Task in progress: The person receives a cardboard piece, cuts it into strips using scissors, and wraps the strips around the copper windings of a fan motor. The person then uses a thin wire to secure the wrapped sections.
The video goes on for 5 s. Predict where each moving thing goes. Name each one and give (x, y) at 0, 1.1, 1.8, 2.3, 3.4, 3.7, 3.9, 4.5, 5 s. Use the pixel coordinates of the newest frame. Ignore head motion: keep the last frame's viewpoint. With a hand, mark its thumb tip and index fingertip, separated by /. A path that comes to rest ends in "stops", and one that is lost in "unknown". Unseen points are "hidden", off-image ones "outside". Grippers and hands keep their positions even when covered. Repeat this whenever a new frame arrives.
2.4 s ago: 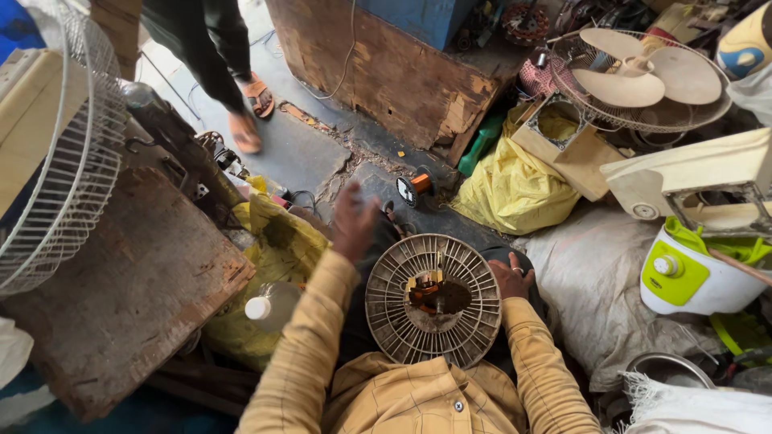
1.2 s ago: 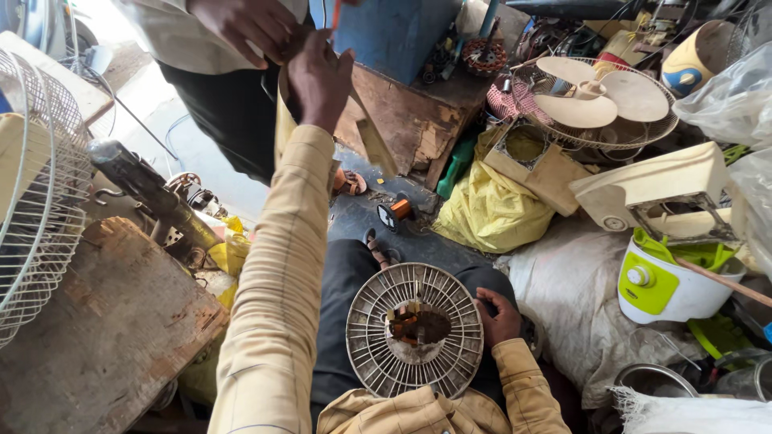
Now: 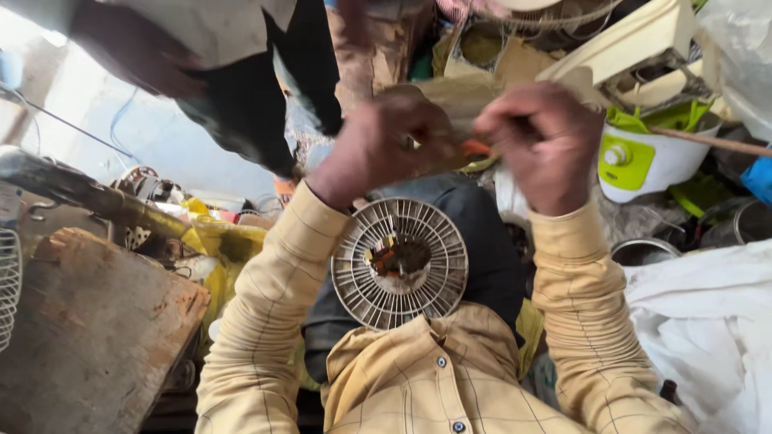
tan insulation paper sheet: (476, 102) (347, 202) (384, 201) (445, 195) (569, 175) outside (447, 31) (265, 107) (268, 51)
orange-handled scissors: (476, 147) (513, 287) (473, 170) (550, 209) (674, 129) (715, 202) (543, 279) (395, 243) (387, 141)
left hand: (439, 143)/(437, 131) (295, 168)/(269, 110) (349, 303)/(309, 220) (357, 186)/(349, 81) (469, 162)/(477, 157) outside (392, 57)/(395, 3) (258, 125)/(233, 64) (267, 151)/(251, 109)
right hand: (486, 123)/(500, 120) (520, 298)/(513, 270) (440, 203)/(431, 150) (522, 249)/(497, 204) (683, 148)/(662, 142) (725, 199)/(694, 191) (556, 251)/(530, 245) (399, 245)/(390, 238) (373, 166)/(333, 124)

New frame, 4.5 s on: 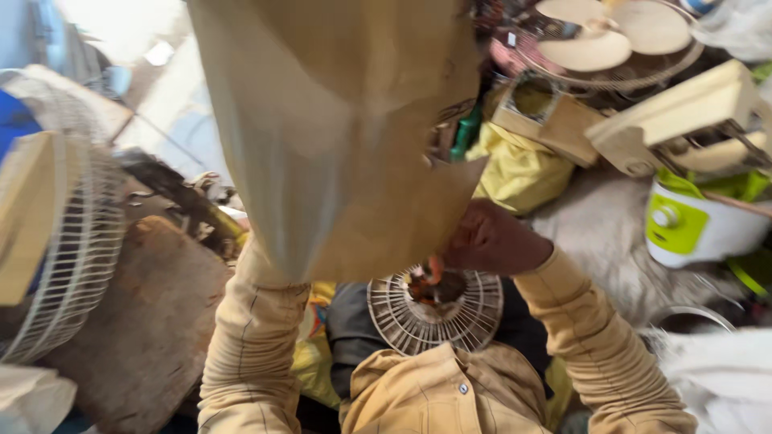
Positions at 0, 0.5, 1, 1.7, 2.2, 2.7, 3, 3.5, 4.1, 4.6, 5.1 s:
tan insulation paper sheet: (344, 133) (351, 87) (224, 173) (235, 207) (279, 191) (255, 195) (249, 188) (247, 178) (256, 189) (267, 201) (272, 201)
orange-handled scissors: (434, 268) (423, 174) (424, 213) (400, 241) (410, 250) (376, 241) (379, 246) (374, 240) (380, 237) (371, 225) (370, 216)
left hand: (337, 146)/(324, 96) (336, 169)/(327, 133) (297, 159)/(283, 125) (286, 204)/(218, 106) (283, 223)/(240, 141) (280, 227)/(249, 152) (278, 240)/(248, 169) (274, 237)/(253, 169) (277, 225)/(264, 165) (273, 217)/(269, 164) (266, 212)/(268, 164)
right hand: (442, 267)/(434, 259) (432, 190)/(399, 152) (439, 249)/(404, 164) (419, 276)/(375, 229) (408, 264)/(390, 240) (391, 274)/(358, 219) (383, 272)/(353, 228) (377, 263)/(349, 218) (378, 248)/(353, 202) (385, 252)/(358, 206) (387, 248)/(360, 202)

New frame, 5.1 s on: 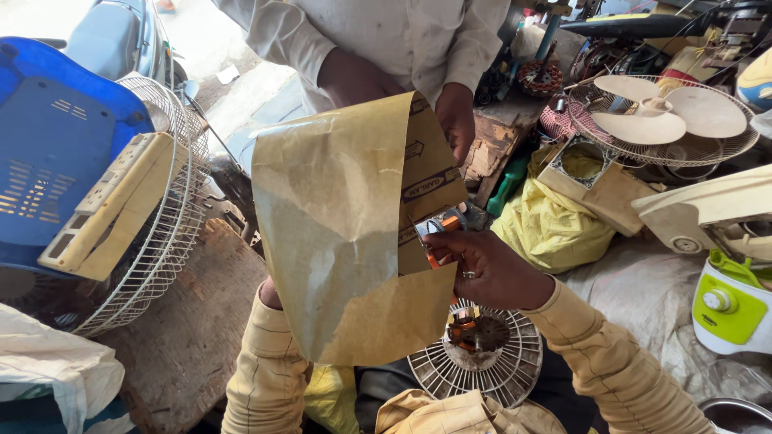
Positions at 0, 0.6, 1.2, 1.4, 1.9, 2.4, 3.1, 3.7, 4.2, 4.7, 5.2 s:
tan insulation paper sheet: (350, 229) (367, 239) (452, 259) (461, 244) (494, 241) (509, 167) (515, 207) (476, 239) (489, 251) (493, 257) (495, 262)
orange-handled scissors: (432, 256) (433, 263) hidden hidden hidden hidden (523, 304) (488, 371) (480, 384) (477, 372) (480, 374)
left hand: (345, 238)/(351, 196) (383, 245)/(378, 200) (411, 242)/(405, 202) (377, 218)/(371, 170) (417, 177)/(422, 131) (434, 142)/(420, 114) (445, 248)/(435, 207) (417, 255)/(420, 238) (447, 291)/(447, 274) (462, 296)/(452, 289) (465, 302)/(454, 294)
right hand: (444, 289)/(425, 241) (442, 290)/(422, 238) (473, 247)/(446, 230) (476, 249)/(449, 233) (525, 233)/(503, 212) (596, 229)/(584, 203) (514, 330)/(538, 252) (494, 402)/(475, 331) (482, 422)/(465, 365) (472, 406)/(460, 345) (475, 408)/(461, 347)

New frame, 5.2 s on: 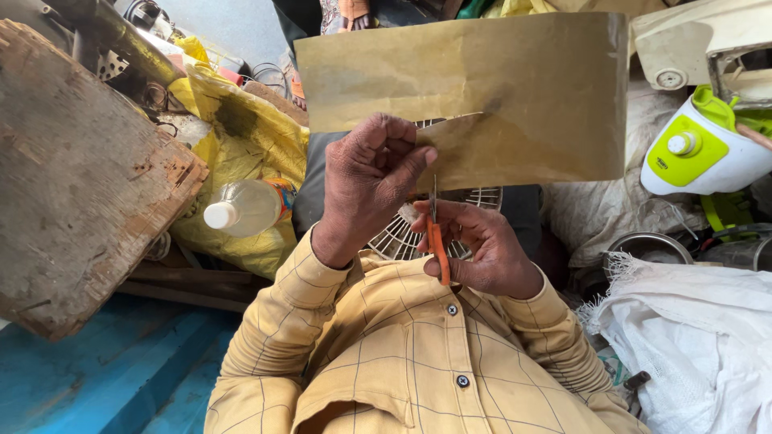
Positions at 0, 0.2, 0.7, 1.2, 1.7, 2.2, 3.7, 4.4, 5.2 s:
tan insulation paper sheet: (476, 99) (484, 106) (484, 108) (495, 112) (500, 119) (501, 120) (512, 136) (482, 112) (483, 113)
small tan paper strip: hidden hidden hidden hidden hidden (442, 195) (422, 192) (417, 179) (410, 164)
left hand: (430, 154)/(415, 145) (431, 155)/(417, 144) (433, 159)/(421, 148) (434, 169)/(421, 161) (440, 180)/(432, 166) (438, 173)/(439, 158) (455, 199)/(460, 182) (430, 148)/(423, 154) (445, 158)/(434, 160)
right hand: (430, 272)/(419, 208) (431, 273)/(420, 208) (438, 273)/(423, 212) (436, 267)/(429, 214) (440, 262)/(431, 210) (438, 259)/(430, 216) (427, 267)/(418, 236) (439, 283)/(429, 223) (433, 266)/(425, 214)

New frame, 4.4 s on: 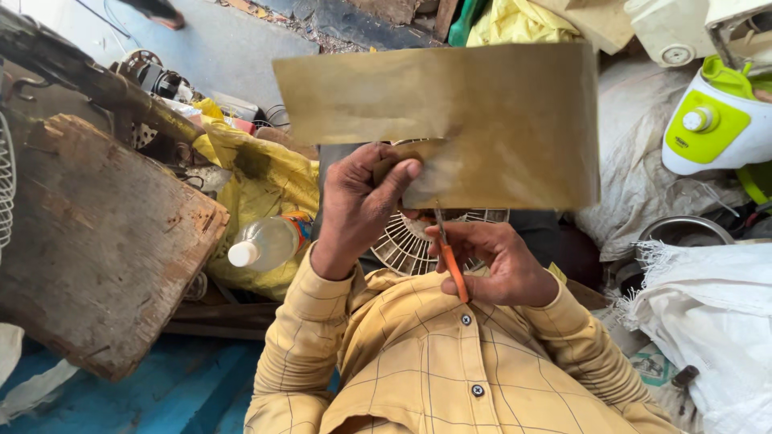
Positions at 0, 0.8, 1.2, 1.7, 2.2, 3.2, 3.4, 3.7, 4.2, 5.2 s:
tan insulation paper sheet: (458, 123) (461, 123) (468, 129) (479, 138) (479, 150) (473, 149) (473, 155) (476, 150) (466, 148) outside
orange-handled scissors: (449, 256) (445, 248) (448, 249) (445, 254) (451, 257) (455, 254) (456, 250) (456, 255) (447, 259) (720, 195)
small tan paper strip: (411, 193) (401, 180) (409, 187) (406, 185) hidden hidden hidden hidden hidden (382, 202)
left hand: (415, 163)/(411, 169) (432, 170)/(423, 173) (437, 181)/(434, 183) (434, 177)/(433, 178) (445, 180)/(437, 178) (444, 188)/(441, 192) (443, 197)/(441, 197) (458, 211)/(453, 190) (447, 194)/(446, 190) (368, 178)/(370, 165)
right hand: (447, 288)/(430, 231) (440, 272)/(426, 224) (444, 267)/(432, 230) (443, 271)/(431, 232) (445, 277)/(443, 215) (446, 272)/(445, 207) (449, 274)/(449, 208) (449, 274)/(447, 214) (442, 272)/(435, 224) (713, 209)/(753, 148)

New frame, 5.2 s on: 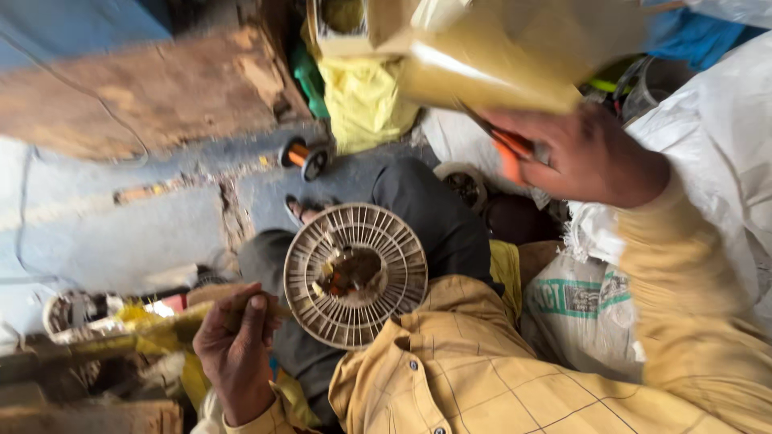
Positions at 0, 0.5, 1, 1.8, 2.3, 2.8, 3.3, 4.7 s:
tan insulation paper sheet: (513, 54) (535, 288) (547, 266) stops
orange-handled scissors: (504, 145) (607, 375) (640, 387) (397, 304) (373, 301) stops
fan motor stator with copper windings: (350, 271) (350, 271) (350, 271) (350, 271) (350, 271) (350, 271) (350, 271) (363, 308)
small tan paper strip: hidden hidden hidden hidden (355, 278) (344, 271) (342, 272) (359, 299)
small tan paper strip: (273, 313) (328, 310) (327, 313) (326, 320) (326, 320) hidden hidden hidden
left hand: (258, 297)/(256, 284) (329, 297)/(324, 288) (356, 317)/(340, 305) (312, 319)/(311, 312) (337, 295)/(331, 286) (347, 282)/(334, 274) (345, 280)/(324, 267) (360, 315)/(318, 283)
right hand: (512, 155)/(488, 107) (612, 386)/(586, 379) (637, 394)/(607, 388) (416, 298)/(418, 298) (375, 280)/(366, 270) (356, 273)/(355, 265) (352, 282)/(346, 265) (369, 298)/(357, 277)

